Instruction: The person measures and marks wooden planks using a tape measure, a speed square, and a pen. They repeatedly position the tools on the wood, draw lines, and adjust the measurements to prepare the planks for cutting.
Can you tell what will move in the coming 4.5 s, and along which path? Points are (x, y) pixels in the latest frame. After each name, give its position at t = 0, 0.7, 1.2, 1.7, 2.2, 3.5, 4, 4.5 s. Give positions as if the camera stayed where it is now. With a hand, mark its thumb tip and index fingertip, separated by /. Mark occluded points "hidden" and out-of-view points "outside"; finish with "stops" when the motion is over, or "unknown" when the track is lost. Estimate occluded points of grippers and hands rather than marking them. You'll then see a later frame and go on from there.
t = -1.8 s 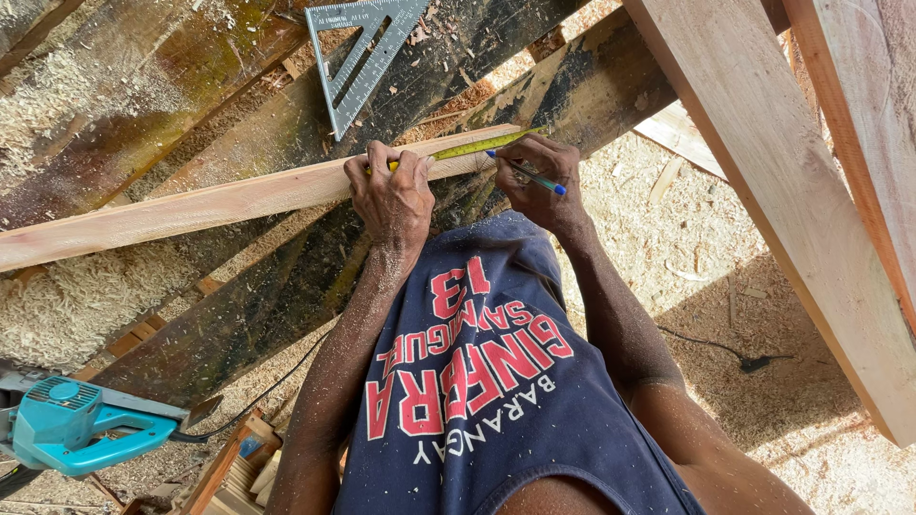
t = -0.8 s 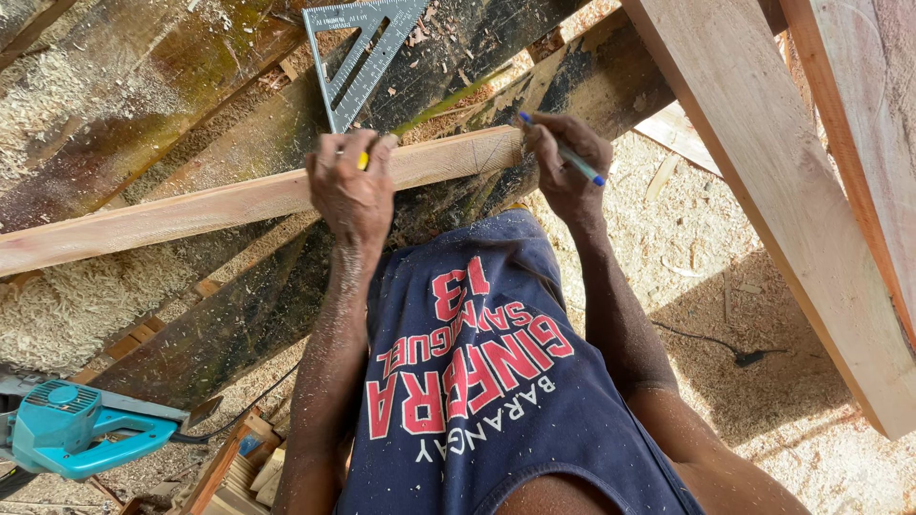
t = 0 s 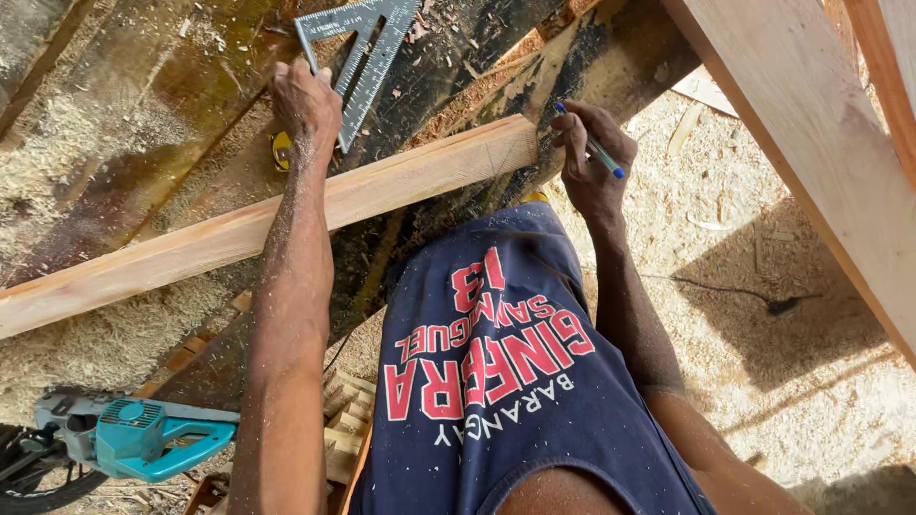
narrow wooden plank: (250, 232) (250, 232) (250, 232) (250, 232) (250, 232) (408, 205) (499, 147) (488, 199)
metal speed square: (355, 54) (486, 202) (488, 215) (481, 205) (481, 202) (463, 198) (391, 7) (350, 31)
blue ballpoint pen: (591, 142) (615, 191) (605, 235) (532, 192) (527, 189) (657, 35) outside outside
left hand: (324, 80)/(312, 80) (451, 157)/(447, 160) (444, 169)/(445, 163) (435, 163)/(439, 160) (430, 161)/(437, 158) (378, 181)/(385, 179) (350, 54)/(353, 55) (320, 155)/(282, 124)
right hand: (573, 119)/(566, 109) (599, 165)/(592, 156) (591, 207)/(590, 193) (523, 182)/(517, 164) (515, 178)/(508, 160) (666, 84)/(632, 59) (776, 10)/outside (657, 73)/outside

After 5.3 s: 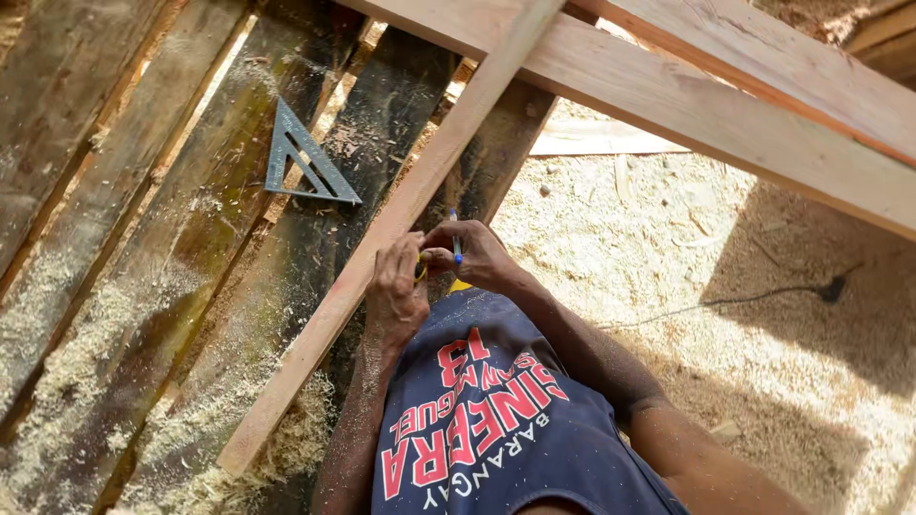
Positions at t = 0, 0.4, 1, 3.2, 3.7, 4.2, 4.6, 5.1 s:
yellow tape measure: (417, 266) (418, 241) (414, 168) (257, 450) (225, 490) (234, 480) stops
blue ballpoint pen: (455, 239) (634, 68) outside hidden hidden hidden (298, 366) (295, 375)
left hand: (423, 272)/(420, 234) (426, 239)/(402, 240) (393, 236)/(384, 237) (265, 428)/(260, 438) (236, 462)/(237, 473) (229, 465)/(232, 467) (228, 459)/(233, 471) (236, 459)/(238, 468)
right hand: (425, 254)/(424, 251) (601, 56)/(596, 60) outside unknown

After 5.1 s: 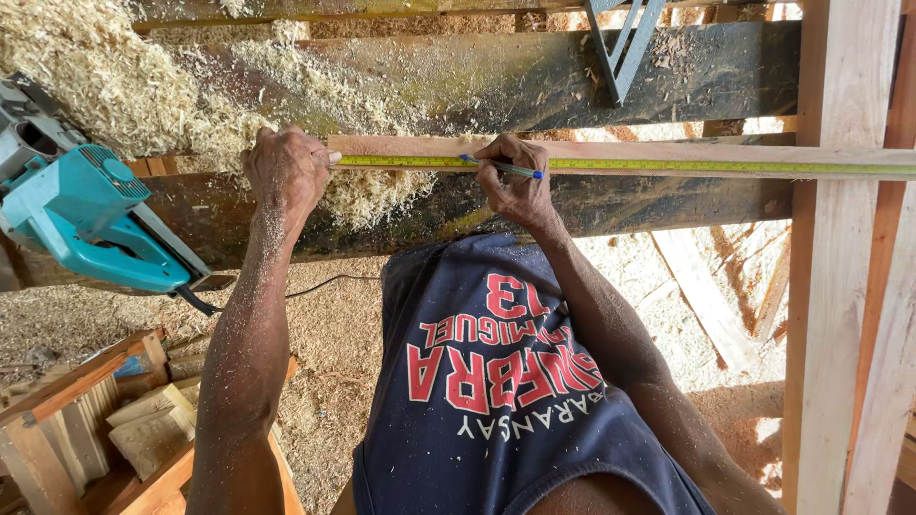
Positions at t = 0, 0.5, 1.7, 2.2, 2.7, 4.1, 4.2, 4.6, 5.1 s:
yellow tape measure: (315, 159) (316, 160) (442, 265) (444, 240) (445, 215) (445, 215) (445, 215) (445, 215) hidden
metal speed square: (623, 31) (623, 31) outside (634, 46) (574, 132) (420, 190) stops
blue ballpoint pen: (504, 167) (503, 164) (597, 59) (654, 88) (531, 214) (503, 207) (499, 199) (484, 183) (469, 176)
left hand: (324, 149)/(318, 157) (336, 152)/(319, 164) (474, 254)/(447, 246) (468, 164)/(457, 153) (507, 165)/(519, 153) (404, 132)/(411, 124) stops
right hand: (489, 162)/(486, 159) (487, 161)/(484, 158) (600, 54)/(609, 39) (626, 80)/(635, 92) (502, 205)/(512, 193) (500, 199)/(504, 176) (493, 193)/(498, 171) (478, 177)/(481, 156) (462, 174)/(464, 153)

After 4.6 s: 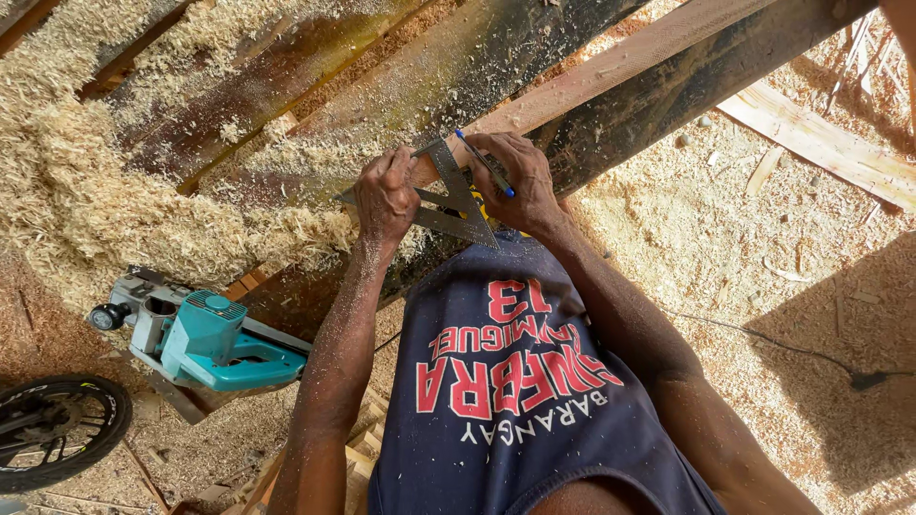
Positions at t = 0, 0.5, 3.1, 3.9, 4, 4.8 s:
yellow tape measure: (484, 209) hidden hidden (367, 203) (369, 201) (373, 198)
metal speed square: (444, 200) (444, 201) hidden (340, 160) stops
blue ballpoint pen: (487, 164) (470, 166) hidden (517, 116) stops
left hand: (404, 157)/(407, 147) (401, 160)/(406, 149) (716, 315)/(715, 282) (384, 197)/(377, 197) stops

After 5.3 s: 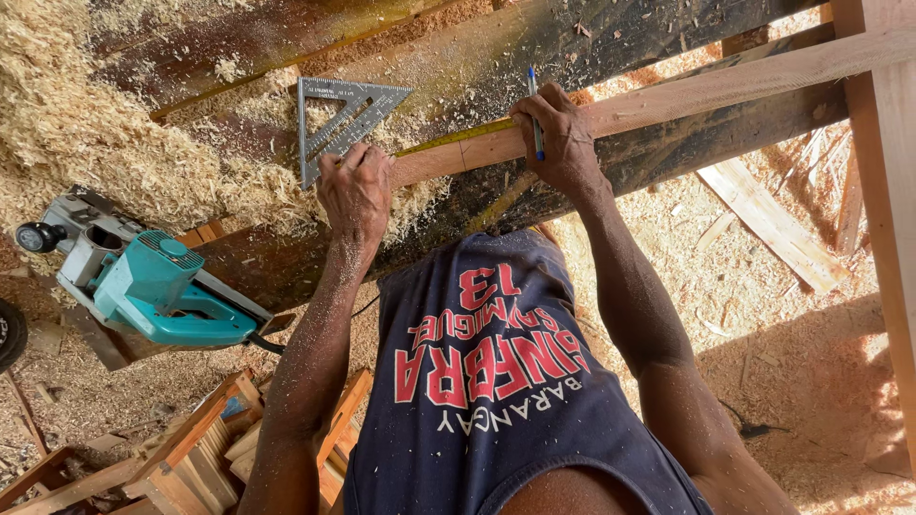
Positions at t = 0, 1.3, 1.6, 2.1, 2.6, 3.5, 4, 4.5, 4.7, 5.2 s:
yellow tape measure: (369, 163) (371, 163) (371, 163) (364, 160) (263, 151) (267, 168) stops
metal speed square: (339, 114) (339, 114) (339, 114) (339, 114) (339, 114) (400, 143) (445, 196) stops
blue ballpoint pen: (535, 114) (510, 154) (510, 154) (513, 150) (531, 140) (542, 128) (539, 140) (513, 167) (507, 168) (503, 172)
left hand: (386, 158)/(376, 159) (386, 159)/(376, 157) (387, 160)/(376, 158) (383, 153)/(373, 156) (285, 132)/(270, 135) (361, 97)/(363, 92) (433, 149)/(423, 147) stops
right hand: (521, 113)/(516, 114) (489, 148)/(487, 143) (489, 148)/(485, 143) (491, 141)/(487, 137) (502, 128)/(499, 124) (516, 114)/(510, 111) (516, 123)/(509, 116) (498, 155)/(492, 139) (495, 162)/(487, 139) (482, 157)/(478, 138)

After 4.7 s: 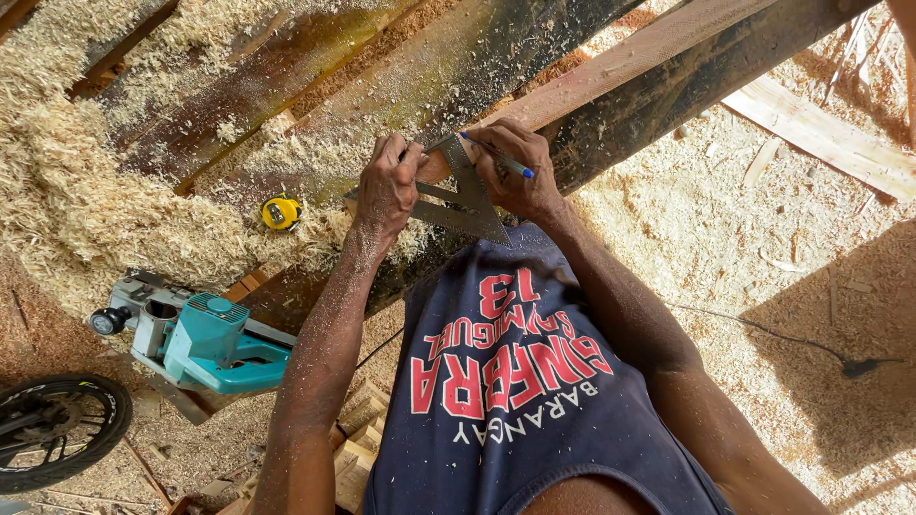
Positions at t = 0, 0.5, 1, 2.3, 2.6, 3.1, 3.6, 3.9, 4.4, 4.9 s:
metal speed square: (454, 196) (455, 197) (455, 196) (410, 190) (427, 180) (444, 190) (473, 155) (501, 136) (526, 144) (543, 139)
blue ballpoint pen: (498, 154) (496, 160) (498, 181) (524, 197) (508, 219) (553, 212) (564, 178) (594, 170) (652, 143) (562, 79)
left hand: (424, 156)/(419, 154) (423, 156)/(419, 152) (423, 156)/(418, 159) (357, 197)/(375, 204) (390, 152)/(385, 139) (381, 168)/(389, 151) (425, 125)/(420, 110) (452, 128)/(450, 130) (473, 119)/(483, 128) (485, 122)/(493, 112)
right hand: (484, 152)/(471, 131) (471, 150)/(462, 133) (479, 171)/(469, 156) (496, 205)/(495, 205) (483, 222)/(487, 233) (510, 216)/(489, 228) (534, 157)/(519, 185) (565, 142)/(553, 165) (623, 118)/(613, 129) (524, 92)/(529, 88)

